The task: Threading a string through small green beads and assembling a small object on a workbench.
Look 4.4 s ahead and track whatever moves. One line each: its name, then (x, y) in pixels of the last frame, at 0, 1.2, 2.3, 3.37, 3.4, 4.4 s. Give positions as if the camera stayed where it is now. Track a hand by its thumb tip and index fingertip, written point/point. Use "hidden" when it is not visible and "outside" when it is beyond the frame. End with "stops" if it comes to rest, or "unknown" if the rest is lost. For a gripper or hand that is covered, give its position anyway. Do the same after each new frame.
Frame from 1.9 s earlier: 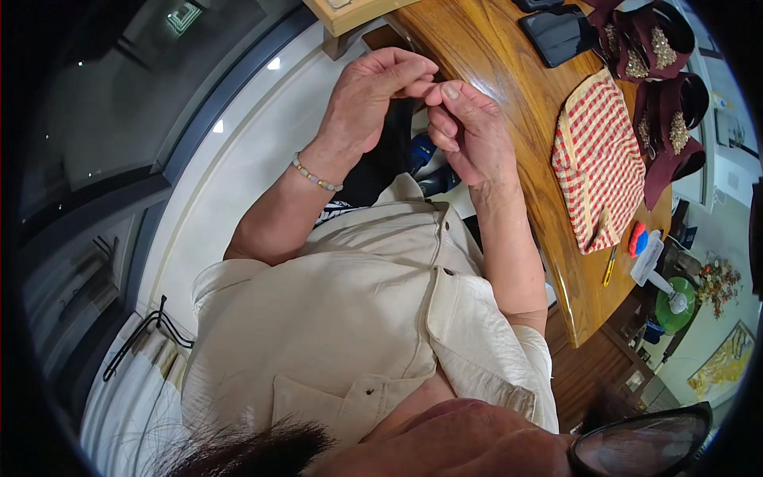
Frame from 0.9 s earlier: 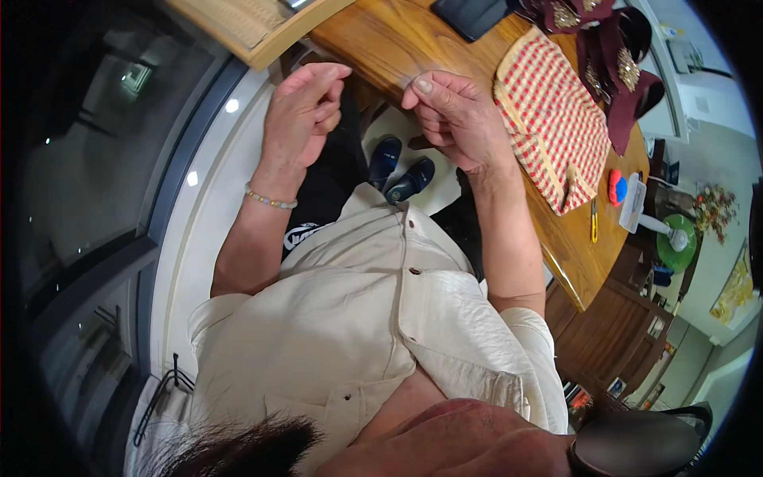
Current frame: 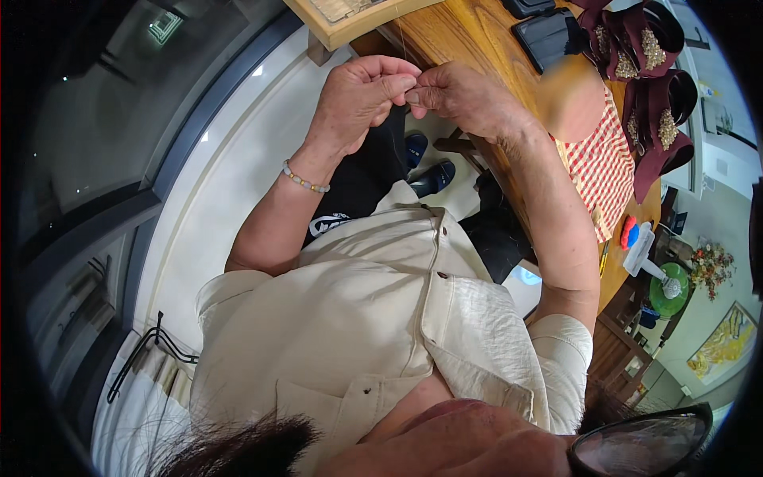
yellow thread snips: (603, 261) (603, 261) (603, 261) (601, 248) (600, 249) (662, 214)
thin thread: (407, 60) (424, 64) (399, 48) hidden hidden (405, 42)
left hand: (409, 79)/(415, 73) (403, 71)/(413, 67) (396, 60)/(411, 61) (348, 49)/(354, 44) (351, 49)/(358, 43) (400, 58)/(415, 62)
right hand: (406, 96)/(412, 109) (444, 75)/(443, 83) (409, 72)/(409, 73) (603, 259)/(612, 253) (601, 256)/(608, 249) (656, 223)/(658, 213)

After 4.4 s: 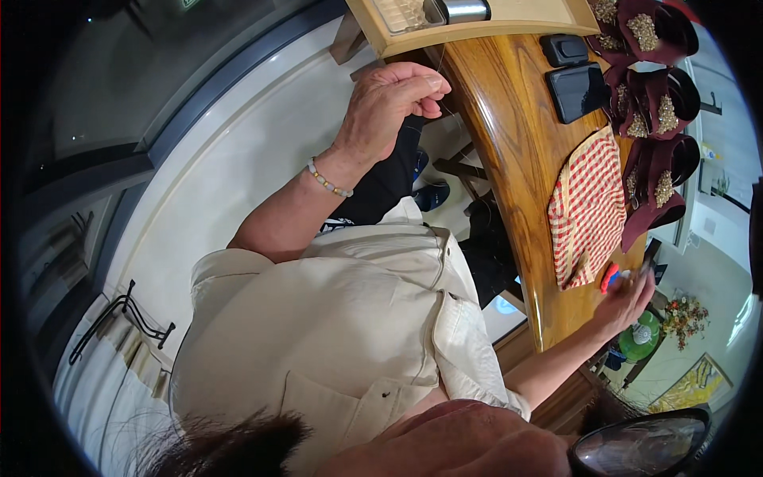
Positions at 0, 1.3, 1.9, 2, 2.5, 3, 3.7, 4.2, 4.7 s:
yellow thread snips: (645, 270) (457, 73) (504, 73) (530, 85) (545, 119) stops
thin thread: (441, 64) (443, 71) hidden hidden hidden hidden (578, 258) (577, 249) (567, 246)
left hand: (433, 79)/(445, 86) (438, 84)/(449, 91) (442, 89)/(451, 94) (444, 91)/(454, 97) (510, 126)/(521, 130) (577, 218)/(583, 220) (583, 252)/(588, 253) (580, 245)/(586, 245) (567, 240)/(573, 238)
right hand: (638, 277)/(642, 268) (465, 78)/(465, 77) (506, 85)/(516, 73) (530, 92)/(542, 82) (568, 126)/(566, 110) (582, 238)/(568, 207) (578, 264)/(572, 263) (575, 254)/(567, 246) (570, 251)/(562, 249)

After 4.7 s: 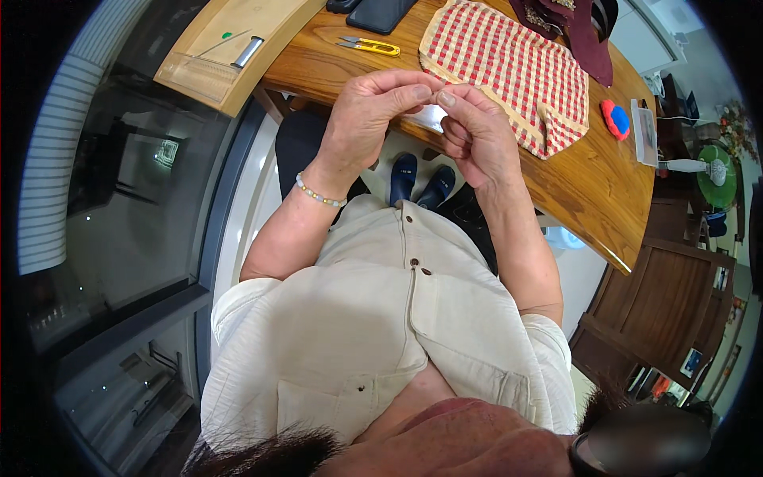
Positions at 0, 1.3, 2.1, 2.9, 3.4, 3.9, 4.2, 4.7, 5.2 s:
small green needle threader: (227, 35) (227, 35) (227, 35) (208, 21) (198, 13) (197, 4) outside outside outside
left hand: (419, 87)/(435, 83) (414, 86)/(424, 85) (231, 32)/(228, 28) (217, 26)/(215, 28) (201, 11)/(203, 8) outside/(206, 2) outside/(213, 2) outside outside
right hand: (445, 93)/(440, 98) (433, 97)/(425, 103) (503, 115)/(500, 119) (513, 127)/(509, 133) (513, 137)/(511, 141) stops

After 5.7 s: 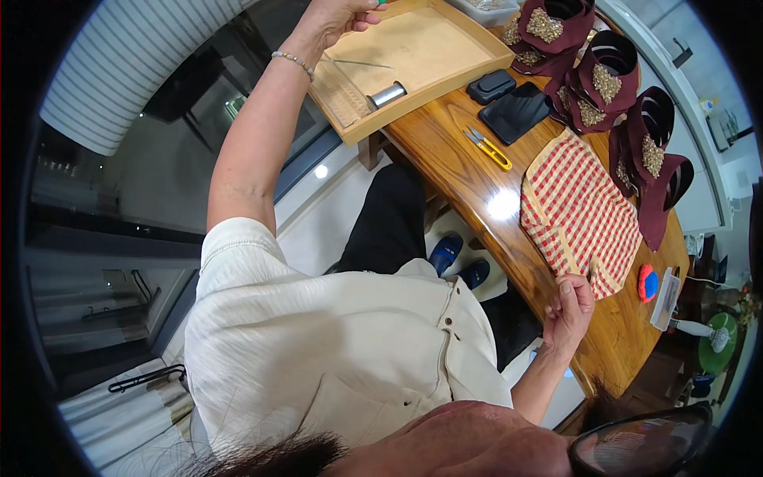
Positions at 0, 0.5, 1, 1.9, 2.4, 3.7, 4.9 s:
small green needle threader: (381, 4) (547, 153) (614, 307) (635, 314) (646, 312) (655, 231) (621, 222)
red and blue pincushion: (647, 283) (647, 283) (647, 283) (647, 283) (650, 285) (645, 260) (645, 260)
left hand: outside (543, 149)/(545, 144) (615, 303)/(612, 304) (637, 307)/(634, 309) (655, 279)/(653, 272) (630, 209)/(630, 211) (611, 210)/(612, 211)
right hand: (567, 280)/(563, 283) (597, 302)/(594, 298) (605, 317)/(608, 314) (631, 319)/(631, 319) (641, 318)/(640, 317) (654, 242)/(653, 241) (616, 231)/(620, 231)

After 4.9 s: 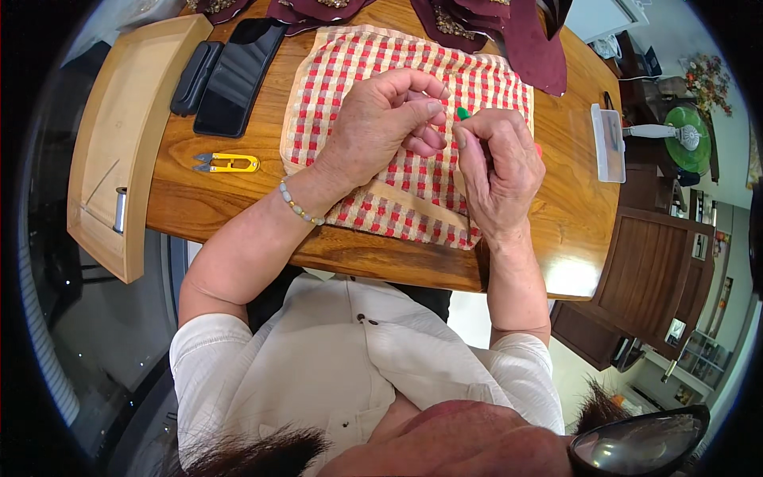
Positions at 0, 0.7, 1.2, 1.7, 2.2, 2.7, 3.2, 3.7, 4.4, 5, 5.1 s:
small green needle threader: (463, 113) (458, 113) (458, 111) (458, 109) (458, 107) (445, 112) (442, 122) (441, 120) hidden hidden hidden
left hand: (436, 102)/(444, 97) (437, 104)/(444, 96) (439, 106)/(442, 100) (439, 110)/(446, 102) (441, 104)/(450, 103) (437, 98)/(442, 100) (435, 109)/(435, 111) (435, 112)/(432, 108) (436, 116)/(432, 113) (442, 117)/(450, 102) (442, 117)/(449, 103)

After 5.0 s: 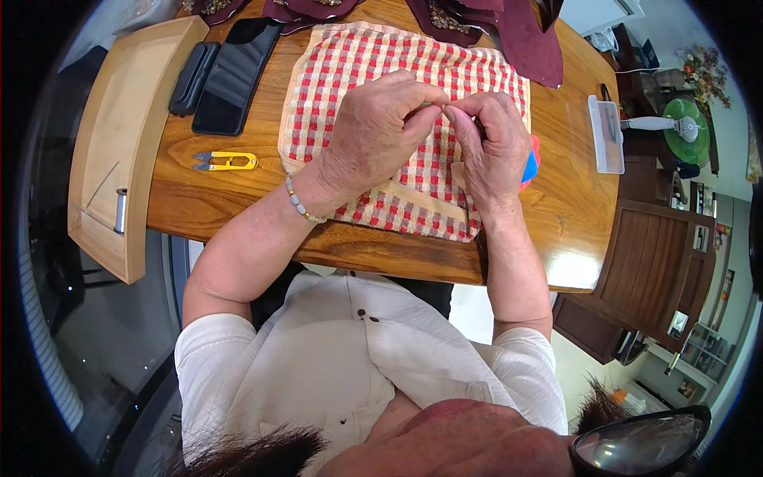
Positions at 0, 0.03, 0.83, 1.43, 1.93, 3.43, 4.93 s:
small green needle threader: hidden hidden (437, 115) (446, 128) (447, 121) (457, 116) (442, 124)
left hand: (438, 110)/(446, 96) (438, 111)/(445, 97) (436, 104)/(440, 105) (434, 98)/(440, 102) (428, 89)/(433, 101) (449, 115)/(453, 104) (446, 108)/(446, 105)
right hand: (446, 111)/(459, 110) (446, 111)/(459, 110) (447, 111)/(458, 109) (444, 111)/(454, 111) (443, 113)/(450, 108) (466, 97)/(462, 96) (462, 97)/(457, 92)

